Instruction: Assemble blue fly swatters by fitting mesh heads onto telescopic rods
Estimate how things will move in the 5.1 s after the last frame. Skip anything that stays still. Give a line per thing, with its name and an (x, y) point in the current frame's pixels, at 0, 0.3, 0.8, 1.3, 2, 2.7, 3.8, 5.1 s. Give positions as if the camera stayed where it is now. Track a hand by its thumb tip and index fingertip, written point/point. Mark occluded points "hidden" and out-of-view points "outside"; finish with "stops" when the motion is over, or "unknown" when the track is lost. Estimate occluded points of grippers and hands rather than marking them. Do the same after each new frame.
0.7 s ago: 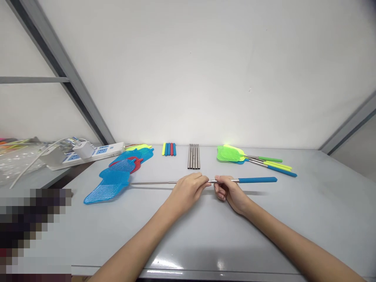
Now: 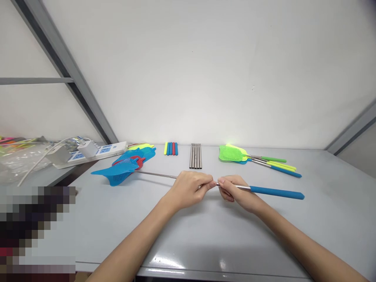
left hand: (213, 182)/(203, 192) (211, 180)/(199, 190) (212, 187)/(201, 188) (212, 186)/(212, 190) (215, 189)/(208, 196) (213, 188)/(202, 195) (214, 188)/(209, 191) (212, 190)/(211, 197)
right hand: (219, 179)/(231, 195) (221, 180)/(233, 196) (219, 179)/(230, 195) (218, 181)/(228, 200) (219, 184)/(227, 206) (224, 190)/(237, 203) (223, 183)/(230, 204) (217, 181)/(222, 208)

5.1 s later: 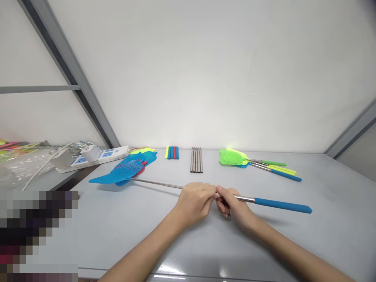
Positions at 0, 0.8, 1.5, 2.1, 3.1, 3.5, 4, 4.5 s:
left hand: (213, 194)/(213, 202) (215, 200)/(207, 202) (215, 199)/(209, 204) (221, 197)/(218, 193) (220, 197)/(212, 201) (219, 198)/(209, 200) (215, 196)/(204, 197) (207, 191)/(198, 193)
right hand: (219, 185)/(224, 213) (222, 205)/(238, 217) (224, 201)/(237, 217) (228, 187)/(240, 213) (224, 196)/(234, 213) (224, 199)/(240, 213) (230, 198)/(243, 214) (230, 195)/(244, 214)

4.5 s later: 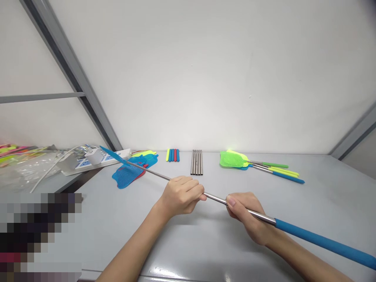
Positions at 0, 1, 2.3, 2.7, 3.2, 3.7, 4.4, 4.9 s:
left hand: (205, 193)/(197, 196) (208, 188)/(208, 192) (214, 195)/(208, 198) (211, 194)/(214, 197) (214, 196)/(213, 202) (215, 196)/(212, 205) (214, 196)/(211, 207) (214, 196)/(211, 203)
right hand: (228, 197)/(242, 217) (225, 184)/(236, 210) (218, 188)/(229, 211) (218, 187)/(225, 209) (216, 189)/(221, 210) stops

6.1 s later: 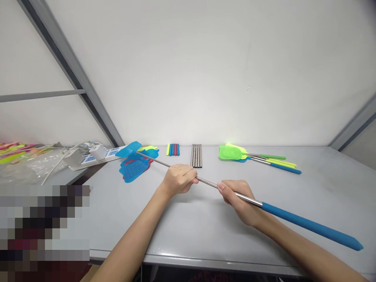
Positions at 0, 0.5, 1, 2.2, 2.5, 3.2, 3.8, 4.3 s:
blue telescopic fly swatter: (193, 176) (194, 176) (199, 176) (193, 168) (190, 171) (176, 172) (171, 171) (166, 171)
left hand: (199, 180)/(192, 181) (195, 176)/(190, 179) (202, 177)/(199, 180) (209, 183)/(213, 185) (195, 172)/(204, 167) (197, 170)/(205, 178) (199, 167)/(202, 180) (196, 167)/(200, 179)
right hand: (220, 184)/(233, 202) (225, 182)/(239, 201) (229, 173)/(240, 194) (238, 167)/(244, 185) (239, 169)/(245, 188) (234, 174)/(239, 193) (241, 167)/(242, 185) (239, 168)/(242, 182)

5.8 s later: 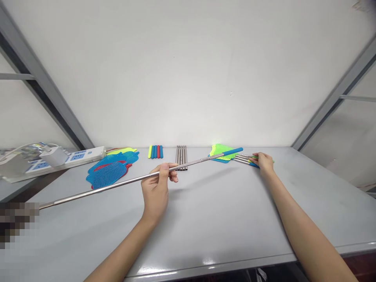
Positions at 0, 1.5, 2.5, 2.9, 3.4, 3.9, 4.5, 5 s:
blue telescopic fly swatter: (144, 177) (146, 177) (143, 172) (147, 172) (152, 170) (159, 172) (147, 176) (147, 171)
left hand: (167, 166)/(176, 167) (174, 167)/(183, 170) (179, 169)/(188, 177) (178, 170)/(187, 183) (181, 171)/(189, 184) (192, 183)/(196, 193) (204, 188)/(198, 191) (206, 190)/(192, 189)
right hand: (256, 156)/(254, 154) (242, 146)/(236, 147) (209, 178)/(206, 185) (209, 176)/(208, 185) (207, 181)/(212, 191) (205, 180)/(209, 192) (203, 185)/(208, 197) (204, 186)/(206, 197)

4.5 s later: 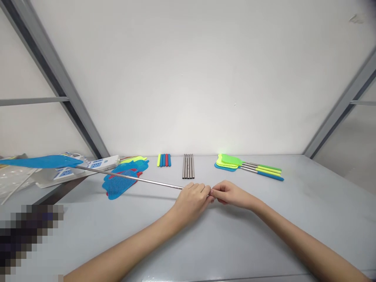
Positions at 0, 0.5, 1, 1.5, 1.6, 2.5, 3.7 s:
blue telescopic fly swatter: (159, 183) (159, 179) (160, 182) (168, 184) (168, 186) (166, 184) (162, 184)
right hand: (211, 193)/(217, 206) (213, 194)/(215, 206) (213, 195)/(218, 208) (215, 201)/(217, 213) (216, 202)/(218, 214) (217, 199)/(215, 210) (216, 197)/(221, 209)

